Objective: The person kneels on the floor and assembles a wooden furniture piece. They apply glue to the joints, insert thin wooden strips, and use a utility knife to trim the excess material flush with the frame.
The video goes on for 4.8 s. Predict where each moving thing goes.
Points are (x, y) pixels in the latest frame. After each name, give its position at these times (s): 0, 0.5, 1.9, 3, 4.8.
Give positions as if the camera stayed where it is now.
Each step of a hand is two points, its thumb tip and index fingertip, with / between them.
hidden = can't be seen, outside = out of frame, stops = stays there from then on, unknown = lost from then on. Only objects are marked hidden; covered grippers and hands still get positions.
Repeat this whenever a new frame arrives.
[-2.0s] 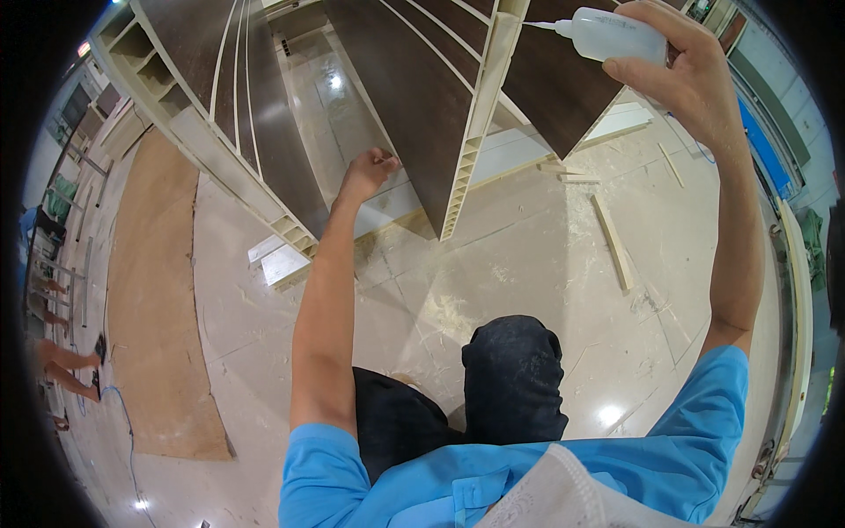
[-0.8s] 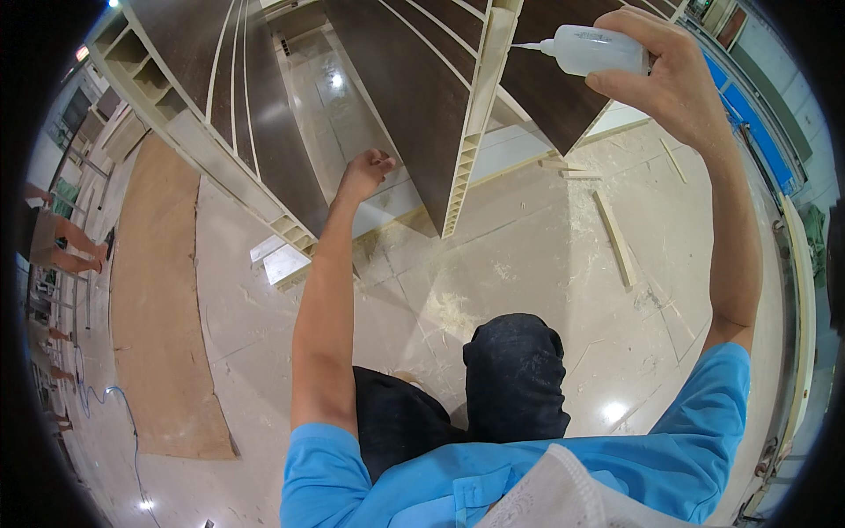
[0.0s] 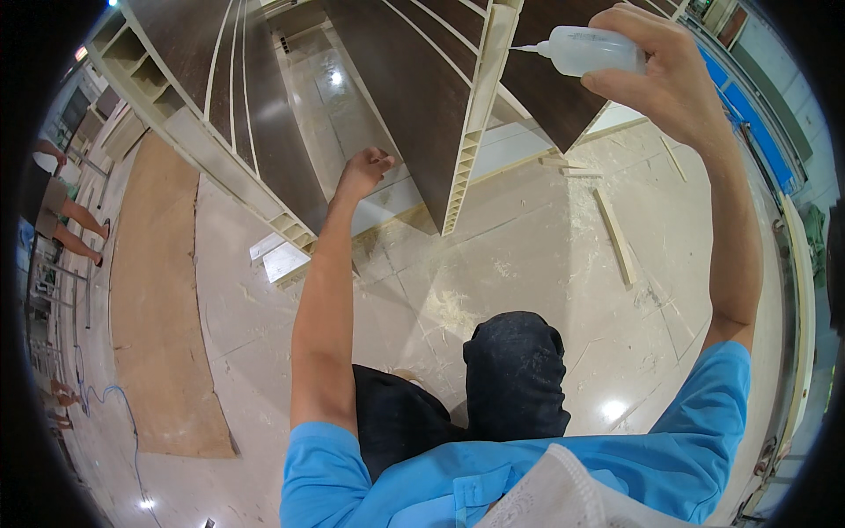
translucent white glue bottle: (593, 51) (607, 63) (564, 270) stops
right hand: (604, 73)/(604, 43) (600, 97)/(602, 48) (510, 496)/(496, 495) (459, 478)/(456, 472) (509, 507)/(514, 504)

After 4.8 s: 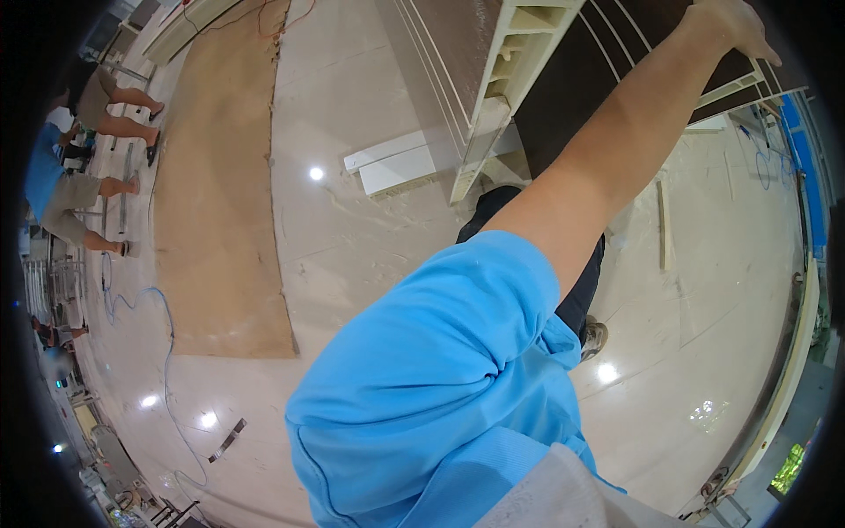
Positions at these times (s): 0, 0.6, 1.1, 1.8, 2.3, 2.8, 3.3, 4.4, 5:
yellow utility knife: hidden (678, 281) (584, 239) (610, 196) (647, 190) (635, 125) (631, 103) (614, 167) (572, 153)
right hand: (539, 424)/(542, 422) (706, 271)/(700, 245) (593, 220)/(582, 212) (613, 201)/(602, 183) (650, 199)/(631, 188) (639, 122)/(614, 118) (630, 92)/(613, 98) (616, 164)/(604, 153) (596, 155)/(572, 147)

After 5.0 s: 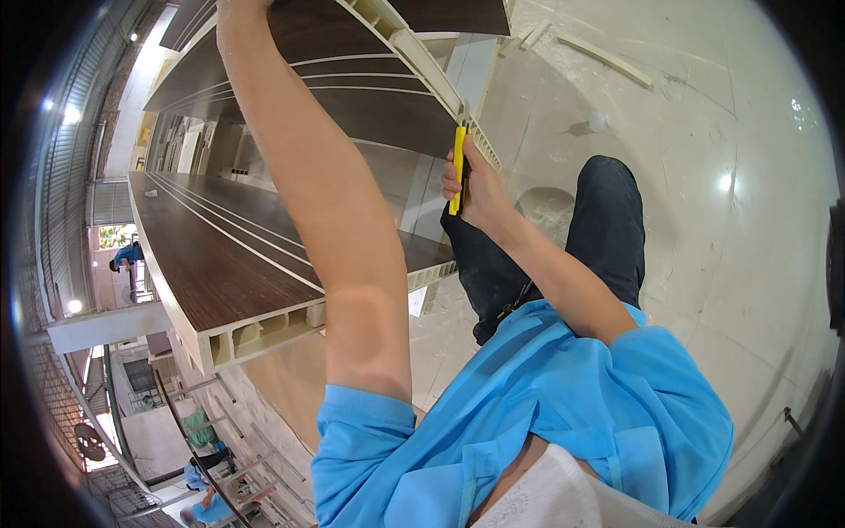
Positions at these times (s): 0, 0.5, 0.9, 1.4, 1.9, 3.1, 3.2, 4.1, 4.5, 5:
yellow utility knife: (458, 161) (444, 161) (442, 160) (438, 159) (386, 94) (441, 139) (441, 139) (457, 123) (439, 134) (436, 128)
left hand: outside outside outside outside outside (440, 161)/(426, 148) (440, 160)/(426, 145) (468, 138)/(445, 117) (445, 144)/(438, 130) (437, 143)/(431, 126)
right hand: (471, 135)/(453, 157) (458, 131)/(439, 156) (459, 130)/(437, 154) (455, 130)/(433, 153) (424, 73)/(383, 111) (455, 124)/(433, 146) (454, 122)/(433, 145) (469, 94)/(440, 120) (454, 121)/(428, 140) (449, 118)/(421, 135)

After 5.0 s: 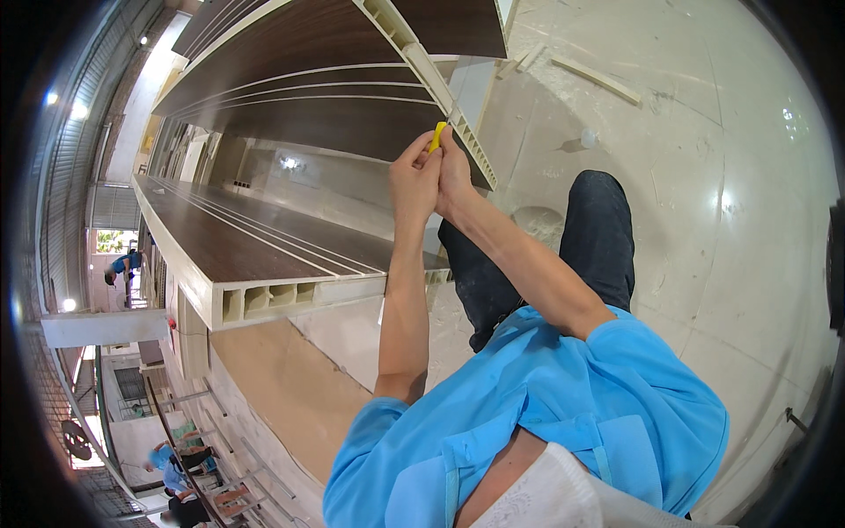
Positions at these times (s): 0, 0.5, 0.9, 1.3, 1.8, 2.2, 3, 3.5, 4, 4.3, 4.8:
yellow utility knife: (437, 136) (341, 43) (450, 135) (433, 132) (432, 135) (427, 122) (438, 120) (424, 119) (421, 115) (418, 113) (394, 89)
left hand: (438, 149)/(433, 134) (361, 93)/(345, 54) (454, 150)/(446, 132) (435, 145)/(430, 129) (433, 145)/(428, 130) (424, 137)/(421, 120) (441, 132)/(434, 110) (423, 136)/(419, 120) (420, 132)/(415, 114) (416, 129)/(411, 109) (391, 109)/(379, 80)
right hand: (449, 127)/(423, 142) (385, 35)/(337, 62) (461, 123)/(439, 139) (440, 123)/(419, 130) (443, 123)/(418, 138) (441, 113)/(409, 127) (454, 106)/(423, 121) (439, 108)/(409, 124) (437, 105)/(404, 123) (431, 101)/(401, 118) (409, 71)/(373, 96)

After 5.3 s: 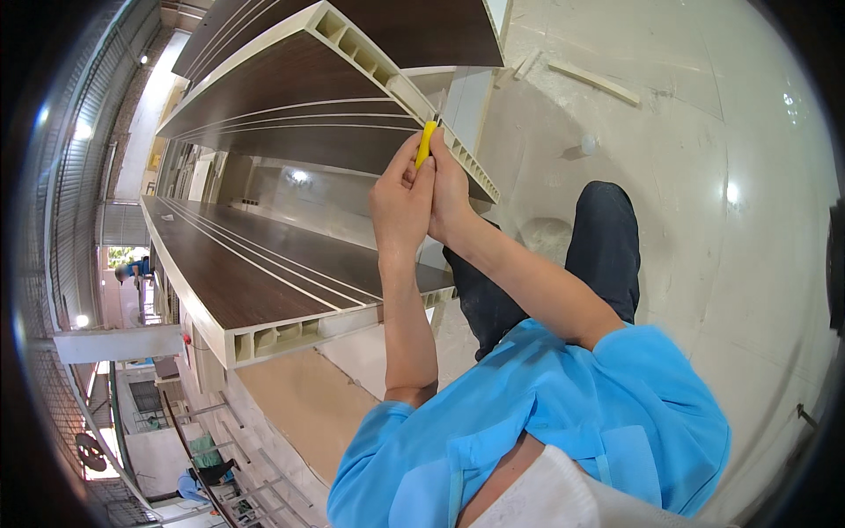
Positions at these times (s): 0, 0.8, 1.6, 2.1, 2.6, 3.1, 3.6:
yellow utility knife: (425, 143) (410, 130) (459, 123) (413, 124) (387, 114) stops
left hand: (426, 161)/(418, 137) (410, 153)/(404, 132) (453, 158)/(427, 134) (418, 139)/(411, 134) (391, 123)/(380, 122) (387, 129)/(371, 126) (396, 125)/(376, 126)
right hand: (441, 129)/(414, 147) (423, 122)/(395, 140) (461, 120)/(440, 136) (401, 145)/(401, 148) (365, 137)/(370, 137) (357, 143)/(363, 142) (366, 143)/(367, 145)

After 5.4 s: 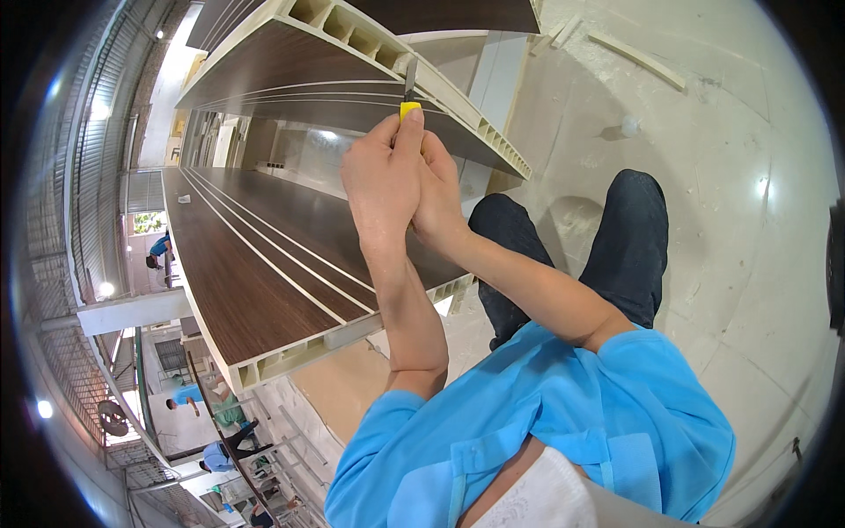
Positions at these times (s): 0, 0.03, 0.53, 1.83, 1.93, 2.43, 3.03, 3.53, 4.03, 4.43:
yellow utility knife: (409, 112) (411, 111) (429, 111) (466, 141) (485, 141) (407, 100) (465, 133) (416, 115) stops
left hand: (415, 112)/(413, 132) (415, 113)/(414, 134) (440, 120)/(434, 136) (473, 135)/(464, 153) (491, 124)/(480, 136) (411, 101)/(410, 122) (469, 131)/(462, 141) (418, 118)/(420, 127) (422, 118)/(422, 119) (421, 120)/(419, 131)
right hand: (402, 139)/(392, 145) (404, 141)/(392, 147) (423, 141)/(413, 143) (457, 148)/(446, 145) (473, 141)/(463, 135) (396, 127)/(387, 135) (451, 145)/(447, 144) (412, 147)/(401, 145) stops

